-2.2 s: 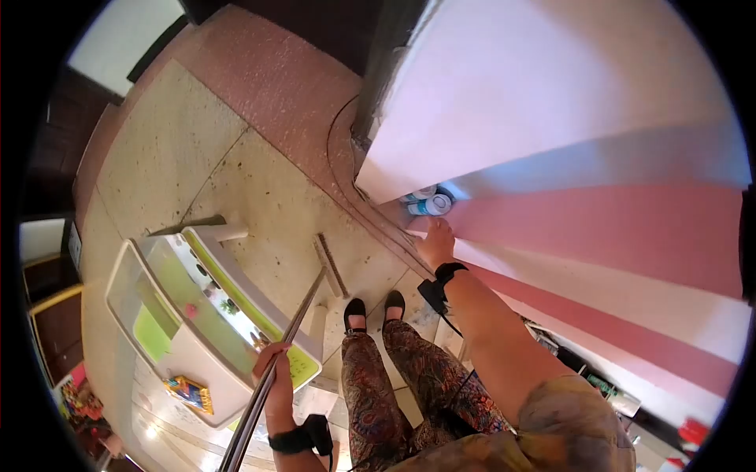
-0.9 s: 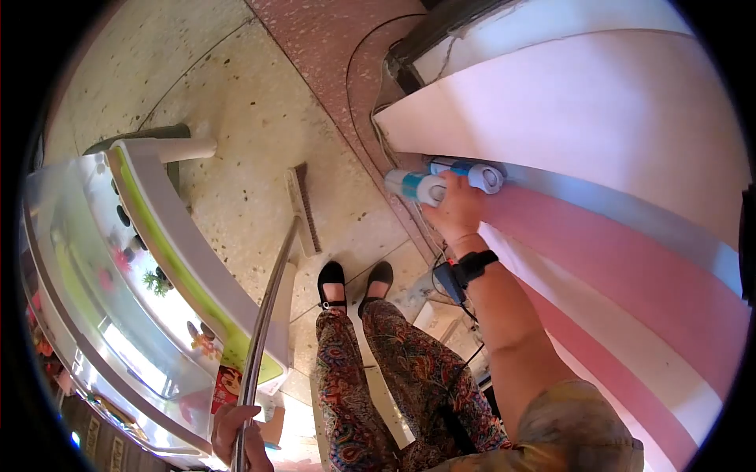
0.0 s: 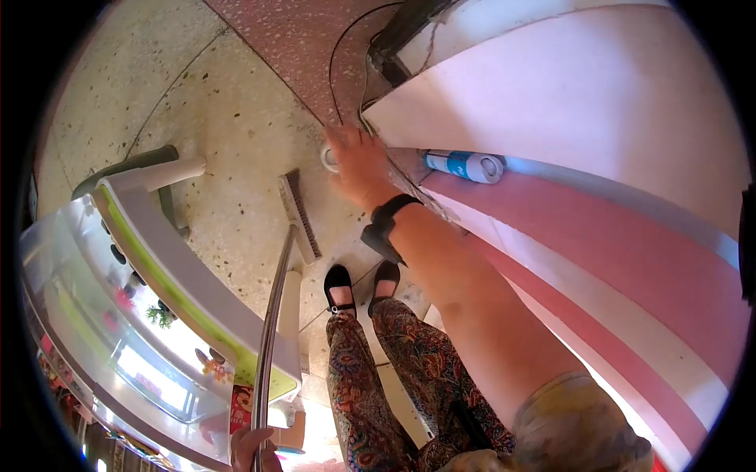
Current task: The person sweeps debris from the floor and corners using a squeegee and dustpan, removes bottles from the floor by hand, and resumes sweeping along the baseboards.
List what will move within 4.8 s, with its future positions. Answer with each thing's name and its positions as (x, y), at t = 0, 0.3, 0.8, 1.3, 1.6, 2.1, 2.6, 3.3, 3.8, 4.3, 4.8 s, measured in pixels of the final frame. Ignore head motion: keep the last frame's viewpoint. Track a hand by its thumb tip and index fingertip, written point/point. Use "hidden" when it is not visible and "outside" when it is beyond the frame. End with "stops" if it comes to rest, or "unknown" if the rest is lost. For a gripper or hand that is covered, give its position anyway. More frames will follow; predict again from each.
broom with metal pole and white grip: (268, 330) (268, 336) (270, 322) (264, 345) (265, 348) (284, 335) (279, 336) (297, 399) (269, 355) (281, 349) (280, 367)
plastic bottle with blue label and bluish cap: (467, 165) (467, 165) (456, 163) (423, 181) (366, 192) (347, 187) (355, 188) (355, 188) (345, 188) (292, 182) (295, 174)
left hand: (262, 446)/(263, 435) (265, 448)/(264, 432) (265, 444)/(264, 430) (264, 448)/(266, 434) (266, 449)/(267, 433) (276, 444)/(276, 427) (259, 441)/(259, 414) (283, 463)/(284, 442) (264, 453)/(262, 429) (263, 464)/(263, 442) (264, 464)/(265, 442)
right hand: (336, 169)/(333, 129) (422, 180)/(437, 155) (483, 157)/(487, 141) (446, 179)/(446, 175) (385, 205)/(385, 188) (348, 204)/(358, 175) (363, 222)/(386, 184) (408, 250)/(424, 212) (342, 209)/(361, 180) (300, 203)/(301, 172) (301, 198)/(301, 158)

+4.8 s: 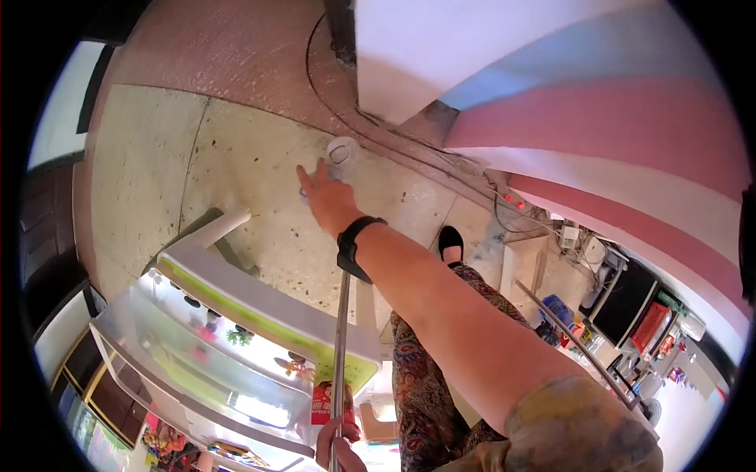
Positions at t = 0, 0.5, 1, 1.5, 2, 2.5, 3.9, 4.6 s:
broom with metal pole and white grip: (340, 348) (362, 433) (408, 466) (480, 435) outside outside outside outside
left hand: (332, 438)/(338, 420) (356, 455)/(360, 441) (454, 443)/(450, 428) (519, 414)/(513, 407) (523, 428)/(528, 416) (532, 435)/(523, 439) (532, 471)/outside (532, 461)/(530, 464)
right hand: (324, 202)/(309, 170) (527, 337)/(521, 319) (556, 416)/(553, 413) outside outside outside outside outside

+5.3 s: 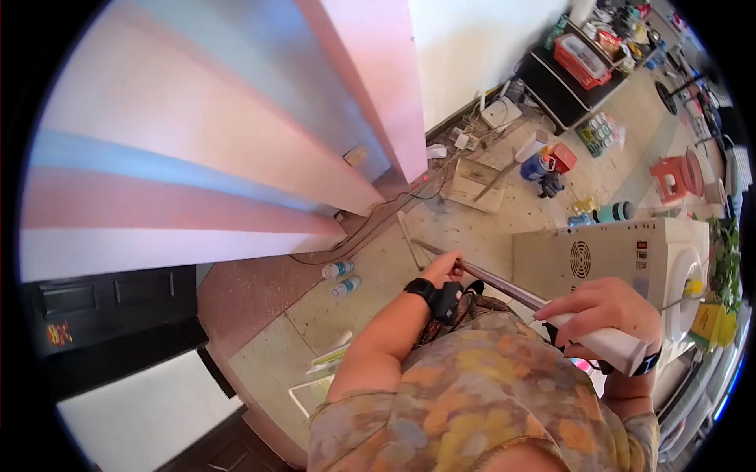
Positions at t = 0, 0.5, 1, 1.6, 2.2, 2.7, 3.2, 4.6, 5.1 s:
broom with metal pole and white grip: (475, 271) (408, 268) (369, 250) (384, 252) (373, 304) (320, 387) (306, 302) (302, 251) (304, 247)
left hand: (462, 256)/(457, 260) (395, 249)/(394, 258) (356, 229)/(356, 239) (387, 241)/(390, 248) (380, 278)/(388, 281) (321, 353)/(335, 345) (310, 294)/(319, 294) (318, 232)/(323, 226) (322, 233)/(327, 235)
right hand: (568, 353)/(571, 340) (583, 341)/(570, 338) (513, 309)/(496, 305) (428, 287)/(412, 278) (468, 400)/(449, 395) outside (299, 373)/(287, 365) (296, 257)/(293, 253) (295, 260)/(288, 257)

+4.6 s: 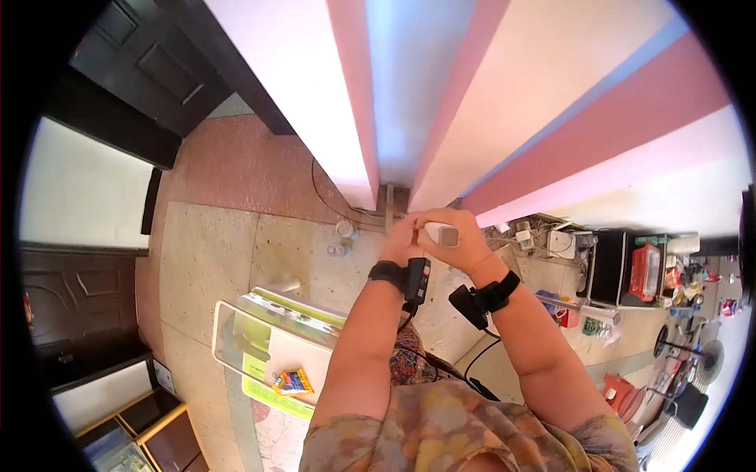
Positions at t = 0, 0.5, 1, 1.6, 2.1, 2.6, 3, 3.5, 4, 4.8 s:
broom with metal pole and white grip: (408, 222) (420, 225) (435, 235) (436, 250) (428, 235) (428, 260) (419, 244) (430, 240) (441, 266) (448, 281)
left hand: (422, 215)/(433, 215) (426, 221)/(431, 228) (440, 233)/(441, 244) (436, 247)/(437, 257) (429, 231)/(431, 243) (428, 253)/(430, 266) (420, 239)/(420, 251) (431, 236)/(429, 246) (440, 261)/(438, 271) (444, 276)/(443, 288)
right hand: (423, 235)/(422, 228) (436, 245)/(434, 235) (465, 260)/(467, 248) (461, 262)/(464, 253) (444, 247)/(446, 240) (452, 286)/(452, 274) (434, 257)/(435, 248) (445, 263)/(448, 253) (464, 299)/(465, 288) (464, 314)/(470, 299)

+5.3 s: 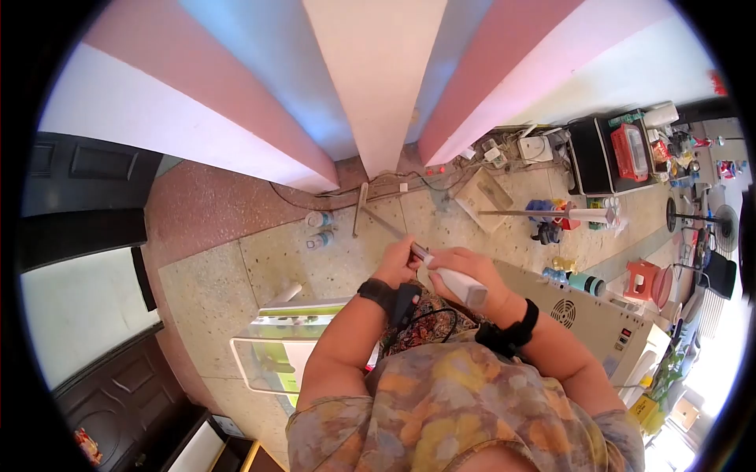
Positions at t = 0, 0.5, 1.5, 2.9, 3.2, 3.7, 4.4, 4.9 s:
broom with metal pole and white grip: (412, 245) (411, 252) (402, 248) (444, 264) (453, 268) (472, 229) (477, 186) (480, 189)
left hand: (414, 236)/(413, 246) (414, 244)/(414, 254) (404, 243)/(415, 243) (451, 259)/(447, 266) (462, 264)/(455, 272) (457, 238)/(463, 251) (384, 298)/(383, 297) (376, 294)/(371, 295)
right hand: (438, 280)/(435, 267) (439, 298)/(431, 286) (422, 297)/(408, 291) (467, 318)/(459, 302) (492, 324)/(488, 312) (512, 262)/(509, 249) (495, 175)/(492, 181) (492, 181)/(490, 187)

